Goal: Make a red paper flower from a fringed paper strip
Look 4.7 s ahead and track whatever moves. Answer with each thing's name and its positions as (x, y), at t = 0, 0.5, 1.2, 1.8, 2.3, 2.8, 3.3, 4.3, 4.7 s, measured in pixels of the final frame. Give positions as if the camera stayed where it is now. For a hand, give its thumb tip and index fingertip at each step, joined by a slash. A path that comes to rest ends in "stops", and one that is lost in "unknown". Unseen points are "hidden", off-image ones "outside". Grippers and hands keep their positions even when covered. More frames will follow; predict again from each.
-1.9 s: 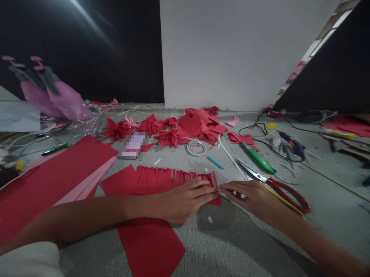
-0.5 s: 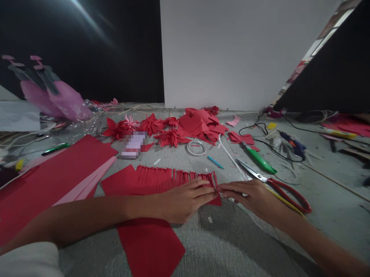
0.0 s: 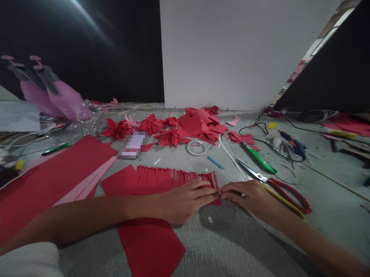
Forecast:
left hand: (200, 210)/(218, 198) (199, 209)/(216, 200) (201, 211)/(221, 202) (205, 211)/(219, 200) (205, 209)/(221, 191) (207, 209)/(222, 191) (205, 209)/(220, 196) stops
right hand: (224, 191)/(220, 195) (221, 194)/(225, 199) (219, 178)/(211, 168) (226, 173)/(219, 167) (223, 187)/(219, 184) (225, 184)/(216, 184) (222, 192)/(215, 191) (224, 195)/(216, 192) (225, 196)/(214, 191)

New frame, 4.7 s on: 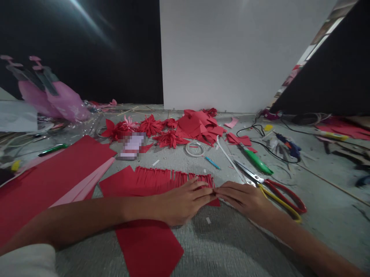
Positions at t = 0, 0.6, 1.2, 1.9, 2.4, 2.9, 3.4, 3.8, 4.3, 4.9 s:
thin wooden stick: hidden hidden hidden hidden hidden hidden hidden (218, 185) (190, 146) hidden
left hand: (202, 210)/(217, 198) (200, 207)/(215, 196) (201, 207)/(216, 196) (200, 208)/(215, 196) (199, 208)/(216, 196) (201, 209)/(216, 196) (199, 207)/(214, 197) (199, 207)/(213, 200) (181, 160)/(194, 165) (137, 198)/(140, 187)
right hand: (223, 196)/(212, 192) (221, 198)/(214, 194) (222, 197)/(212, 190) (223, 197)/(212, 191) (224, 197)/(212, 192) (222, 194)/(213, 192) (222, 191)/(217, 192) (219, 184)/(229, 189) (218, 188)/(215, 189) (208, 203)/(201, 200)

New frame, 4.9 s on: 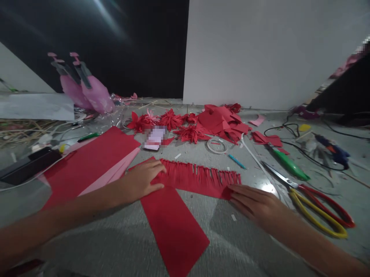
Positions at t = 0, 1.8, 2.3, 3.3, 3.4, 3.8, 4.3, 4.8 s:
rectangular red paper piece: (168, 215) (125, 140) stops
white tape roll: (217, 145) (217, 145) (217, 145) (217, 145) (217, 145) (245, 149) (244, 190) (243, 191)
thin wooden stick: hidden (152, 100) (145, 103) hidden hidden hidden hidden hidden
left hand: (166, 186)/(168, 177) (152, 115)/(156, 103) (137, 121)/(144, 122) (148, 150)/(155, 145) (167, 158)/(173, 156) (186, 198)/(187, 187) (190, 191)/(190, 184) (194, 188)/(196, 185)

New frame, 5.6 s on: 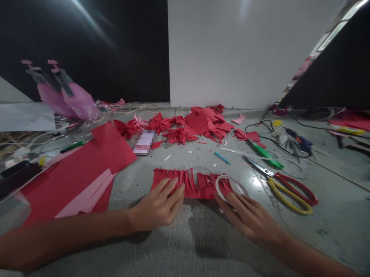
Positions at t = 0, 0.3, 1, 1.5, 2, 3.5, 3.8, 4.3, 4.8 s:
fringed red paper strip: (191, 185) (192, 196) (201, 198) (200, 200) (204, 200) (200, 200) stops
white tape roll: (232, 190) (245, 202) (258, 215) (263, 199) (253, 160) (213, 176) (215, 172) (219, 164) (215, 176)
left hand: (178, 201)/(184, 194) (177, 220)/(184, 209) (165, 212)/(175, 201) (196, 188)/(198, 181) (200, 196)/(197, 192) (209, 173)/(205, 176) (202, 158)/(195, 166) (177, 140)/(176, 144) (208, 172)/(210, 167)
right hand: (232, 206)/(217, 198) (248, 217)/(230, 211) (264, 232)/(239, 222) (251, 218)/(237, 209) (237, 169)/(229, 160) (220, 183)/(235, 201) (226, 164)/(231, 187) (227, 149)/(233, 171) (223, 157)/(230, 183)

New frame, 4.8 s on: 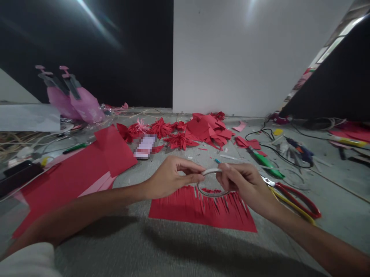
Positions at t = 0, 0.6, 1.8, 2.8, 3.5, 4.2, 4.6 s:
white tape roll: (214, 183) (217, 193) (214, 192) (210, 189) (187, 200) (185, 188) (185, 200)
left hand: (207, 179)/(210, 174) (207, 183)/(214, 206) (203, 179)/(209, 174) (201, 172)/(205, 169) (169, 204)/(172, 205) (160, 195)/(155, 205) (148, 211)/(142, 217)
right hand: (222, 165)/(229, 191) (225, 161)/(236, 189) (219, 170)/(229, 198) (206, 188)/(205, 184) (182, 193)/(189, 211) (185, 201)/(194, 203) (192, 202)/(193, 205)

